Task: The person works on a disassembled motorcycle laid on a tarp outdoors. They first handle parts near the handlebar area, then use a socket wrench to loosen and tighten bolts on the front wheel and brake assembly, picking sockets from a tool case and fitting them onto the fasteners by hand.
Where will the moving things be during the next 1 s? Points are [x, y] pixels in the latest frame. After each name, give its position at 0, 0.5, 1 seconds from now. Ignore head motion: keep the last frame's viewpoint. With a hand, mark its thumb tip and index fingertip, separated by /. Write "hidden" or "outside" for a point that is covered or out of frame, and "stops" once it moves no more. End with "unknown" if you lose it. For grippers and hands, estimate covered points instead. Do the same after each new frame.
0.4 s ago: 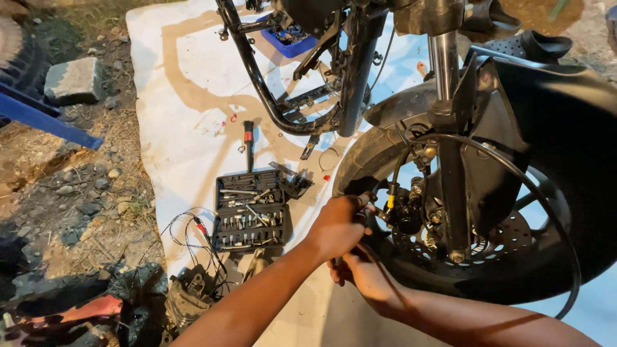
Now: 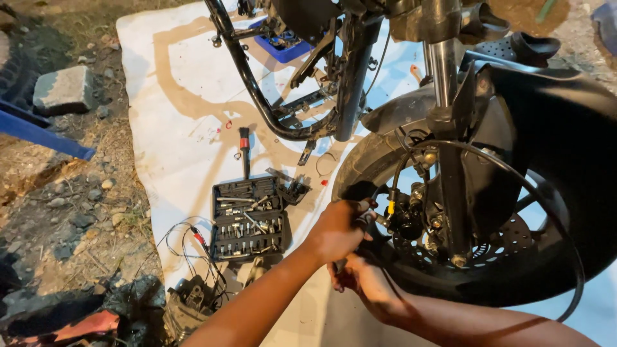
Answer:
left hand: [365, 220]/[370, 216] [374, 218]/[375, 213] [378, 213]/[376, 206]
right hand: [343, 254]/[334, 267] [356, 229]/[347, 243] [356, 229]/[346, 237]

